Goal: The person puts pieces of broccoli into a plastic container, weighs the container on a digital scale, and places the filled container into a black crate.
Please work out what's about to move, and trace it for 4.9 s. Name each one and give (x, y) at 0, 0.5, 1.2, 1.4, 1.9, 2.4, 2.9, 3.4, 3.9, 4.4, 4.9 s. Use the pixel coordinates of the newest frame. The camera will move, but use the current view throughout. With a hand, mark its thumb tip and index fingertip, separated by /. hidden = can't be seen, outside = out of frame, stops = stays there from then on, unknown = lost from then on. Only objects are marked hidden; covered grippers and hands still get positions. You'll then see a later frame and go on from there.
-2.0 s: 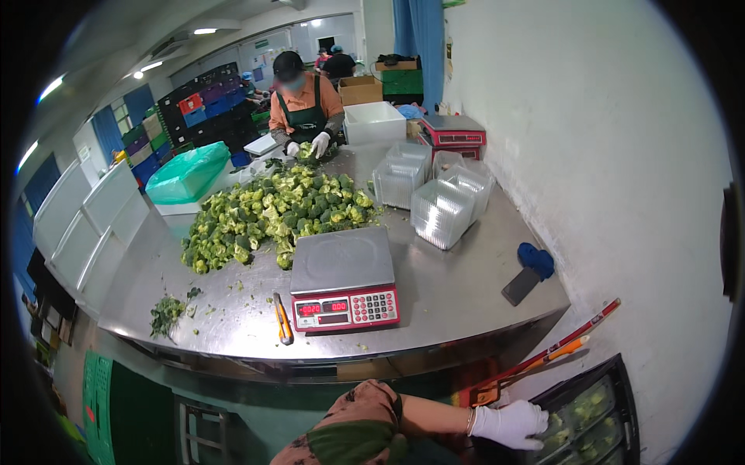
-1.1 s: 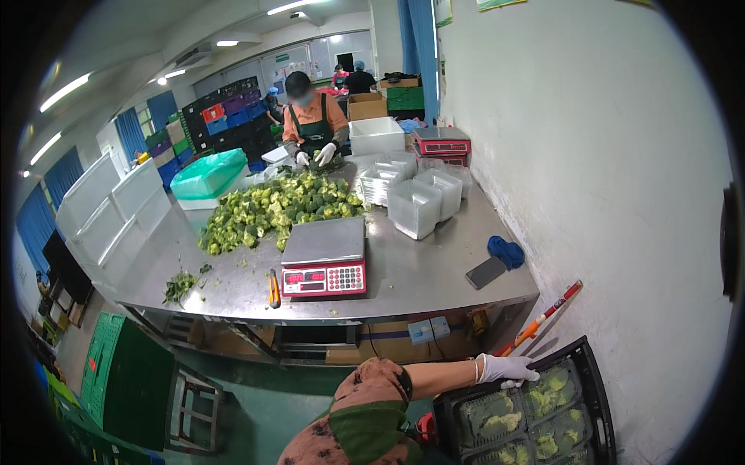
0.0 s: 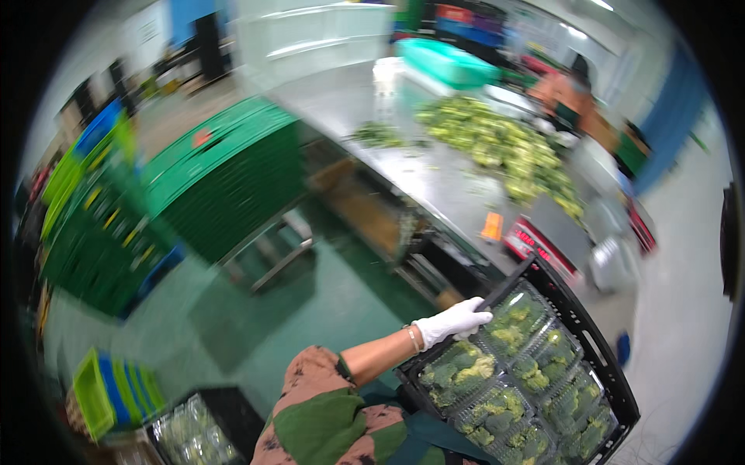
black crate of packed broccoli: (518, 381) (502, 368) (458, 328) (452, 357) (383, 440) (326, 460) (331, 461) (314, 463) (317, 460) (324, 460) outside
left hand: (491, 316)/(486, 315) (400, 397)/(391, 407) (494, 428)/(488, 430) (519, 437)/(514, 437) (466, 392)/(469, 399) (357, 380)/(361, 380) (355, 378)/(357, 373) (363, 389)/(363, 387) (364, 382)/(360, 377) (371, 382)/(368, 382) (406, 377)/(403, 388)
right hand: (591, 459)/outside (617, 273)/(618, 281) (403, 198)/(411, 196) (334, 230)/(342, 223) (199, 439)/(196, 433) outside outside outside outside outside outside

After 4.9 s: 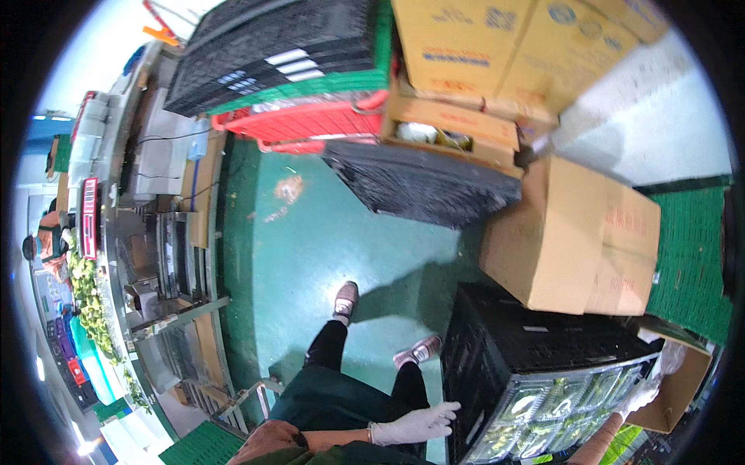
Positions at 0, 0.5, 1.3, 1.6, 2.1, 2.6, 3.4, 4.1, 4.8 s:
empty black folding crate: (421, 186) (396, 191) (354, 208) (253, 218) (52, 205) (144, 34) (237, 55) (241, 56) (236, 42)
left hand: (449, 429)/(456, 407) (338, 325)/(344, 319) (273, 279)/(277, 278) (248, 275)/(233, 252) (81, 244)/(58, 223) (119, 105)/(102, 81) (224, 107)/(220, 87) (223, 69)/(222, 71) (207, 62)/(204, 45)
right hand: (643, 368)/(654, 375) (426, 198)/(440, 142) (393, 228)/(405, 207) (286, 225)/(299, 190) unknown

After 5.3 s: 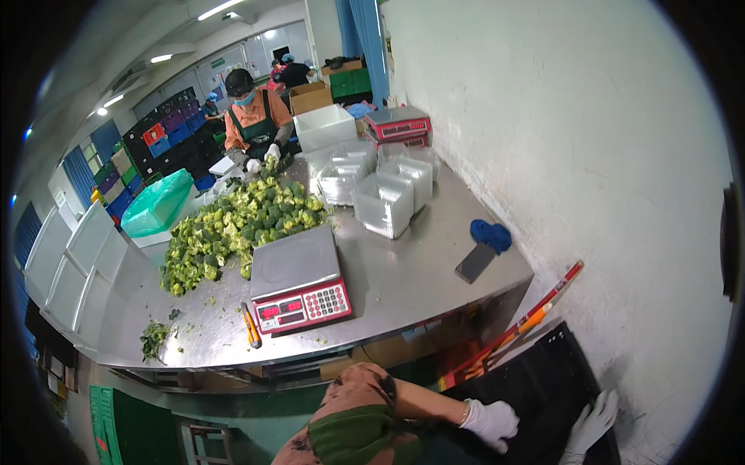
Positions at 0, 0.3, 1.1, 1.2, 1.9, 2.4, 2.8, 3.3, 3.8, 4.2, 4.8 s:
empty black folding crate: (530, 407) (537, 408) (547, 405) (537, 410) (532, 430) outside (385, 455) (371, 431) (370, 436) (367, 434) (338, 419)
left hand: (499, 451)/(502, 434) (477, 456)/(483, 449) (498, 440)/(502, 430) (499, 406)/(503, 397) (488, 371)/(499, 347) (378, 420)/(387, 408) (345, 449)/(350, 453) (351, 384)/(375, 394) (319, 415)/(340, 417) (314, 412)/(332, 424) unknown
right hand: (590, 403)/(601, 396) outside outside outside outside outside outside (380, 437)/(386, 434) (342, 460)/(350, 451) outside (356, 428)/(373, 427)

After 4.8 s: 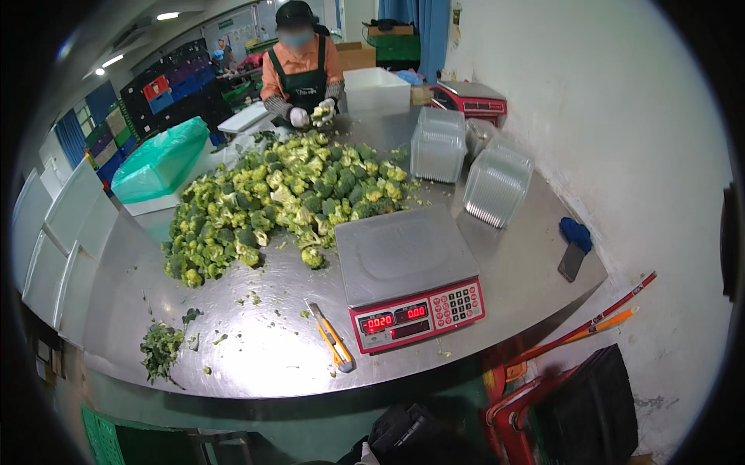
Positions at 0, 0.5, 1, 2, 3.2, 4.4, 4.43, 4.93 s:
empty black folding crate: (419, 438) (417, 437) (423, 441) (420, 439) (426, 437) (426, 451) (424, 451) (443, 442)
right hand: (444, 446)/(460, 441) (446, 440)/(460, 434) (444, 447)/(457, 439) (458, 444)/(470, 435) (428, 456)/(439, 446) outside outside outside

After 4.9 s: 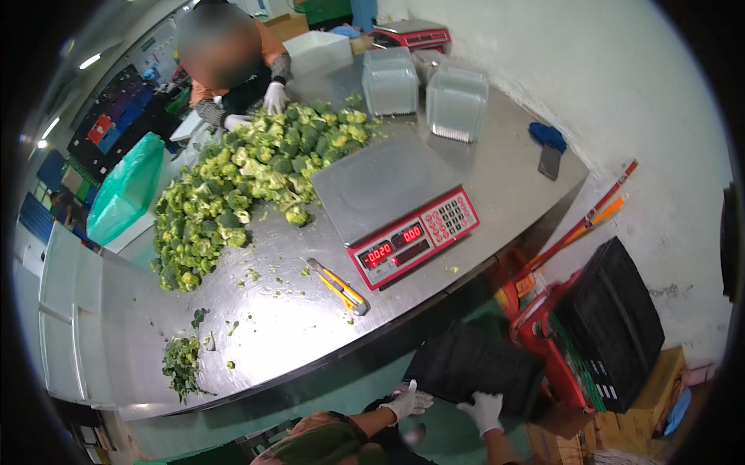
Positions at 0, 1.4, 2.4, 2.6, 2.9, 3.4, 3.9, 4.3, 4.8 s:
empty black folding crate: (477, 370) (678, 303) (653, 251) (629, 252) (627, 245) (623, 229) stops
orange utility knife: (339, 287) (339, 287) (339, 287) (339, 287) (339, 287) (339, 287) (339, 287) (314, 293) (271, 311)
stack of clear clamshell containers: (456, 103) (456, 103) (456, 103) (456, 103) (456, 103) (456, 103) (450, 101) (487, 128) (492, 121)
left hand: (415, 381)/(428, 398) (592, 301)/(597, 267) (617, 285)/(613, 264) (605, 269)/(597, 248) (385, 267)/(388, 263) (315, 284)/(308, 276) (318, 297)/(303, 290) (342, 314)/(332, 302) (298, 325)/(290, 317)

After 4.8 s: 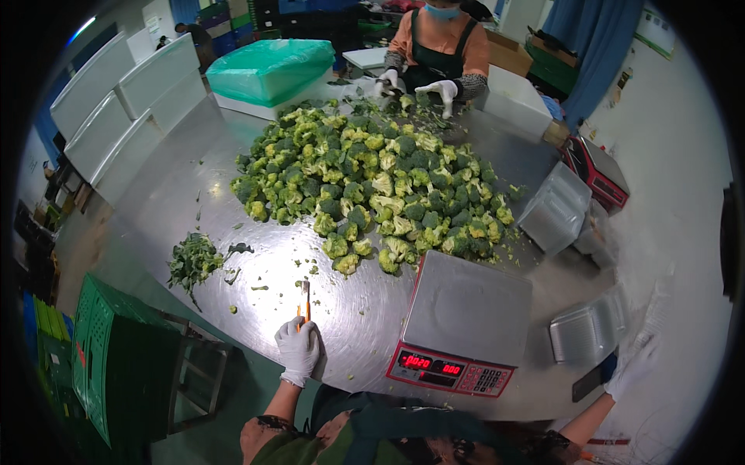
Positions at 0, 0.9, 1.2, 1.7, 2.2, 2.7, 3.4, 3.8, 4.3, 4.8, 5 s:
orange utility knife: (305, 309) (307, 325) stops
clear clamshell container: (646, 325) (500, 308) stops
handful of broccoli florets: hidden (361, 236) (354, 242) (359, 246) (358, 244) (364, 242) (514, 313) (503, 320) stops
left hand: (314, 334)/(314, 323) (338, 261)/(320, 230) (347, 260)/(333, 222) (351, 267)/(346, 227) (348, 256)/(352, 213) (346, 239)/(359, 214) (494, 326)/(511, 284) (473, 313)/(488, 278) (354, 267)/(342, 231) (362, 290)/(362, 260) (370, 283)/(364, 258)
right hand: (644, 337)/(646, 335) (393, 241)/(402, 202) (369, 241)/(385, 216) (374, 234)/(385, 221) (365, 231)/(377, 220) (377, 213)/(378, 215) (520, 302)/(530, 287) (515, 324)/(525, 303) (395, 275)/(393, 243) (391, 263)/(383, 250) (388, 262)/(383, 248)

